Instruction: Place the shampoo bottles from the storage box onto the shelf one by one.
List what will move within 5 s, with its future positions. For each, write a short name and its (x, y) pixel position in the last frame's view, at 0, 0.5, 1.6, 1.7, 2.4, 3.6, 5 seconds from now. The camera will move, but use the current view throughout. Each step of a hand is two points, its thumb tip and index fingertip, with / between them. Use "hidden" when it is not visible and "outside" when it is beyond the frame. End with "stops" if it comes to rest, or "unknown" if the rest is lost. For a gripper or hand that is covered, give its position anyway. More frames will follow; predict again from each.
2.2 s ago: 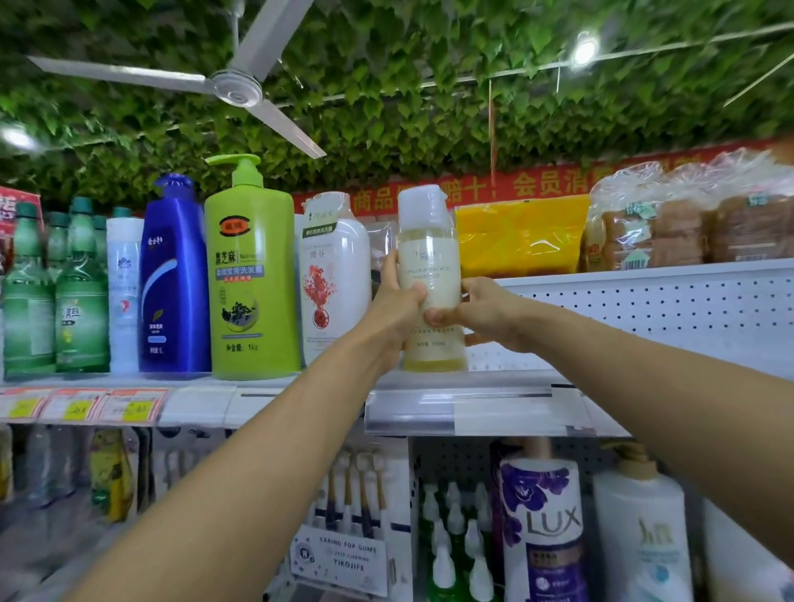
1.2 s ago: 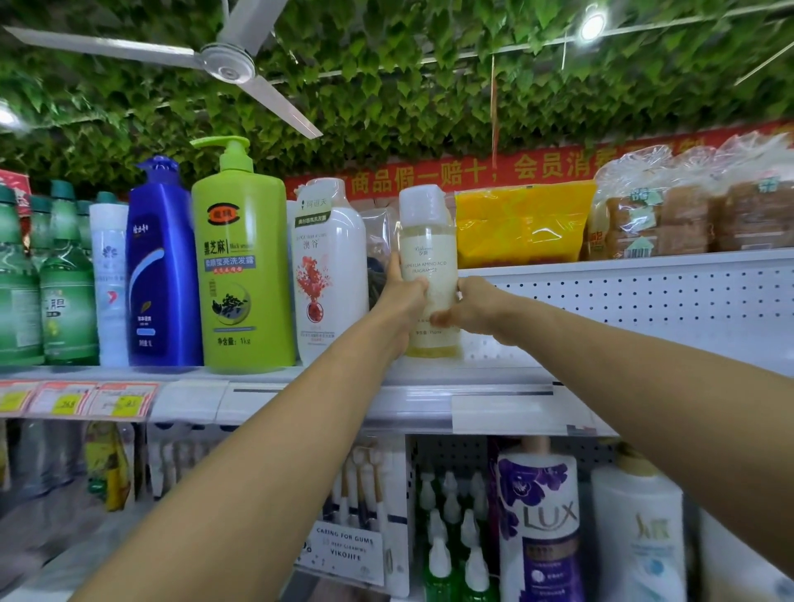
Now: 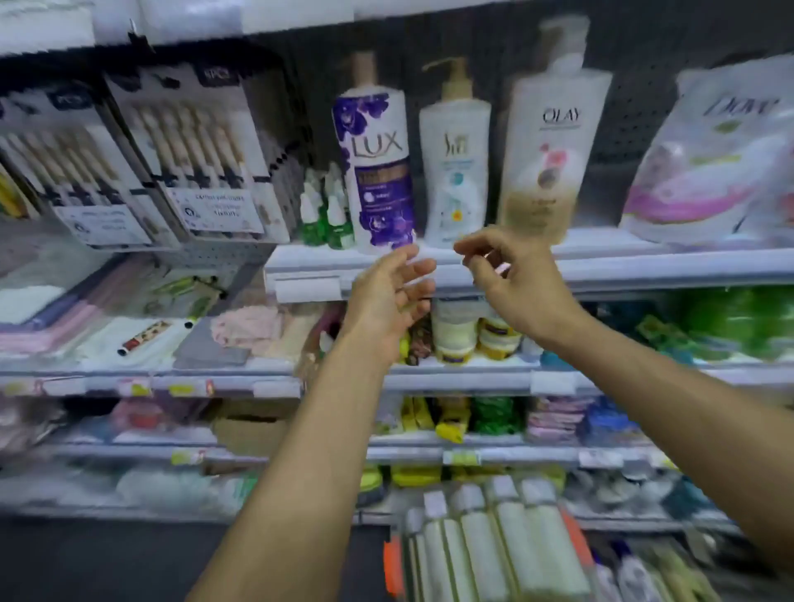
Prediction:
pale yellow shampoo bottle with white cap: (514, 536) (514, 536) (516, 540) (518, 538) (521, 548) (500, 526) (304, 278)
left hand: (409, 255)/(422, 252) (445, 437)/(454, 440) (505, 540)/(511, 545) (507, 540)/(511, 546) (527, 512)/(501, 486) (503, 489)/(478, 476) (287, 252)/(294, 250)
right hand: (475, 258)/(455, 253) (496, 445)/(484, 440) (512, 592)/(545, 568) (519, 593)/(545, 567) (513, 601)/(546, 564) (489, 570)/(511, 536) (330, 272)/(326, 274)

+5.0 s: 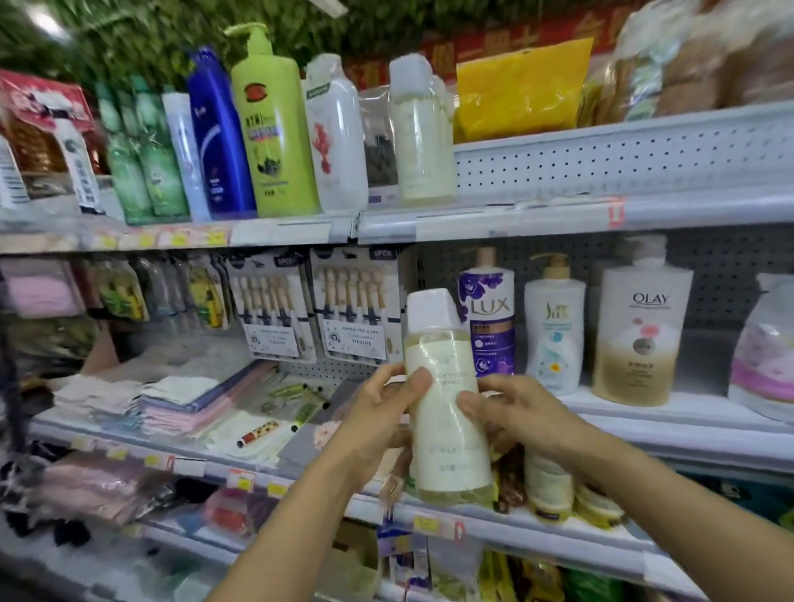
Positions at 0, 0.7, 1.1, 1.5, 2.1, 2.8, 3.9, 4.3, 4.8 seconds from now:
pale yellow shampoo bottle with white cap: (444, 397) (413, 214) (402, 84) (406, 116) (408, 127) stops
left hand: (429, 375)/(425, 372) (408, 197)/(386, 186) (394, 86)/(373, 69) (399, 117)/(385, 97) (401, 161)/(390, 119) (382, 160)/(370, 132) (488, 548)/(497, 543) outside outside
right hand: (458, 395)/(451, 395) (420, 203)/(422, 218) (402, 92)/(410, 98) (403, 125)/(413, 122) (395, 153)/(412, 131) (436, 139)/(433, 131) (553, 557)/(547, 564) outside outside

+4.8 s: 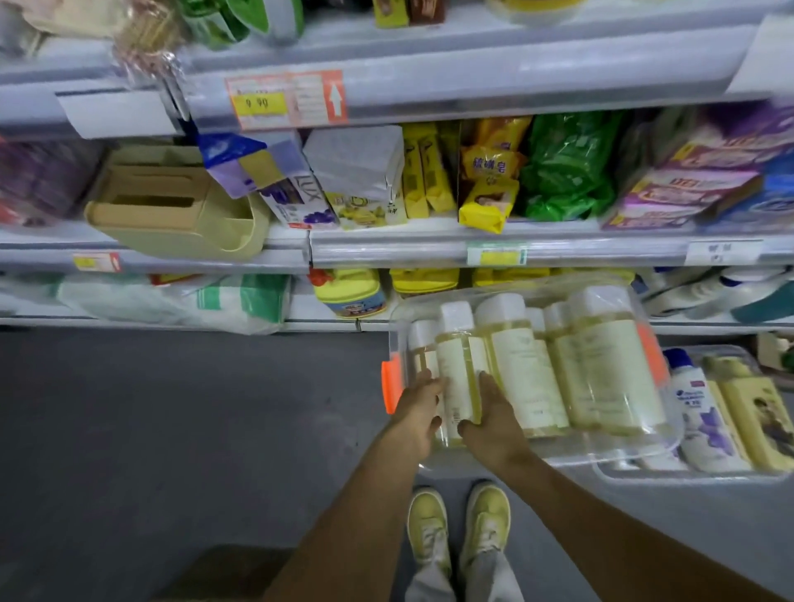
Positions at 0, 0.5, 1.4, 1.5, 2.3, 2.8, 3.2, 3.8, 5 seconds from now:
pale yellow shampoo bottle with white cap: (462, 369) (437, 373) (476, 337) (489, 312) hidden hidden hidden hidden hidden
left hand: (444, 382)/(439, 372) (455, 346)/(431, 360) (480, 301)/(486, 318) (493, 267)/(498, 293) unknown
right hand: (463, 424)/(484, 372) (474, 420)/(454, 366) (505, 318)/(483, 335) (525, 289)/(494, 306) unknown

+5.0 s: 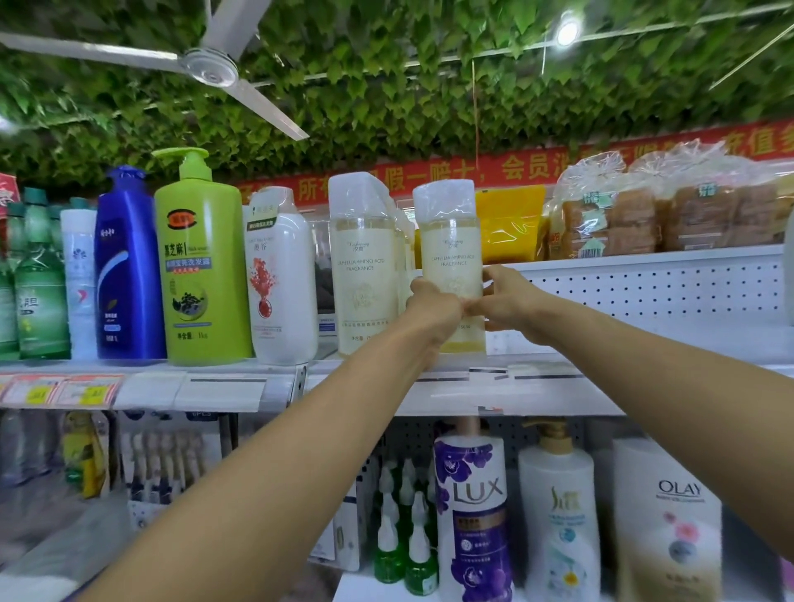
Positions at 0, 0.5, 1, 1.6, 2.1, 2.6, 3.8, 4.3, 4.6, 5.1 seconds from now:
left hand: (473, 309)/(441, 291) (461, 307)/(436, 294) (457, 290)/(446, 250) (623, 529)/(642, 519) outside outside outside outside outside outside
right hand: (447, 307)/(461, 279) (447, 305)/(453, 291) (499, 285)/(492, 270) (748, 516)/(712, 491) outside outside outside outside outside outside

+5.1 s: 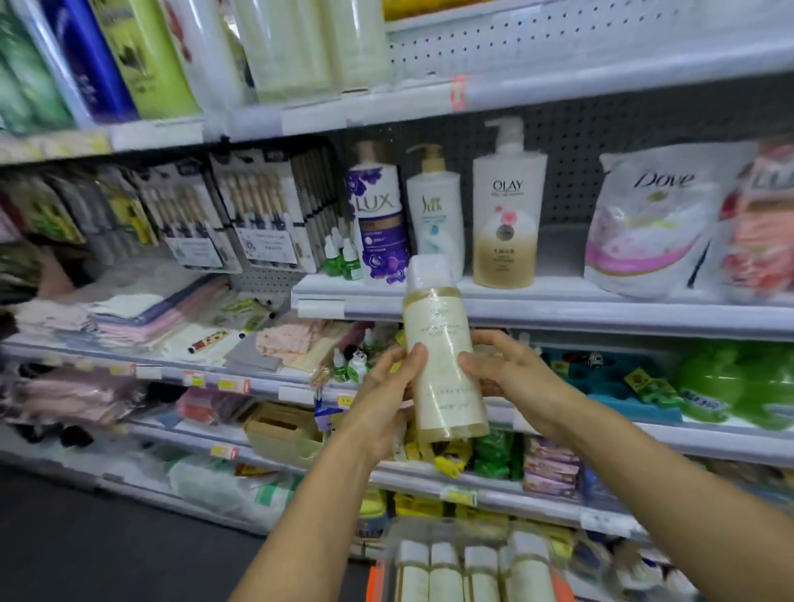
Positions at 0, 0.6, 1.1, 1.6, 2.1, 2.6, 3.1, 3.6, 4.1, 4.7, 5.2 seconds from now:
pale yellow shampoo bottle with white cap: (442, 350) (413, 259) (360, 163) outside outside outside outside outside outside outside outside
left hand: (425, 349)/(428, 354) (391, 258)/(396, 263) (344, 157)/(352, 169) outside/(296, 6) outside (321, 13)/outside (340, 35)/outside (343, 58)/(339, 9) (330, 49)/(334, 12) (350, 119)/(347, 98) (485, 344)/(492, 340)
right hand: (456, 359)/(455, 341) (430, 266)/(427, 232) (362, 166)/(375, 132) outside outside (318, 27)/outside (328, 35)/(322, 6) (329, 41)/(361, 20) (358, 20)/(371, 19) (431, 94)/(410, 86) (533, 342)/(515, 336)

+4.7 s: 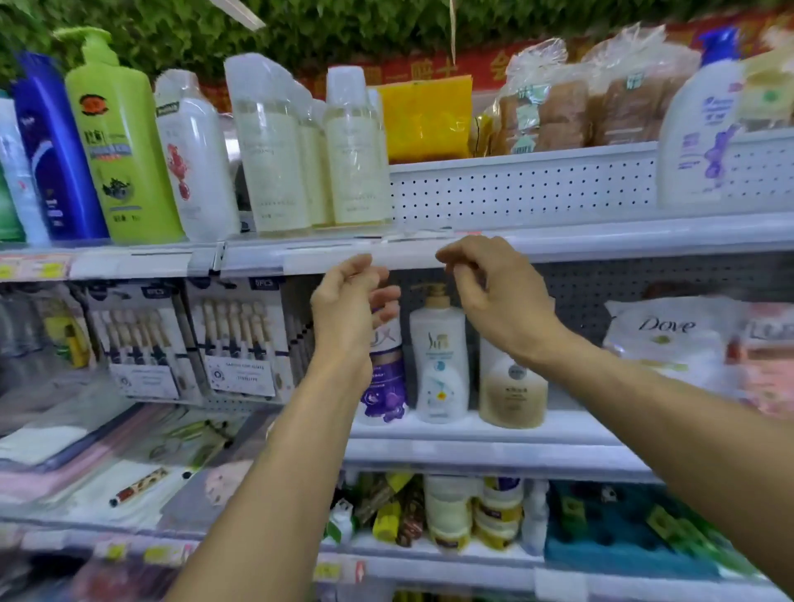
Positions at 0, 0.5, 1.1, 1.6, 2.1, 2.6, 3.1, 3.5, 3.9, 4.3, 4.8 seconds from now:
pale yellow shampoo bottle with white cap: hidden outside outside outside outside outside outside outside (460, 468) (388, 292) (343, 137)
left hand: (373, 278)/(371, 259) (521, 525)/(528, 518) outside outside outside outside outside (477, 592)/(460, 566) (446, 458)/(417, 417) (374, 272)/(358, 259) (339, 144)/(325, 119)
right hand: (463, 264)/(439, 253) (577, 521)/(553, 510) outside outside outside outside outside outside/(486, 566) (472, 513)/(455, 428) (383, 312)/(398, 279) (333, 171)/(362, 138)

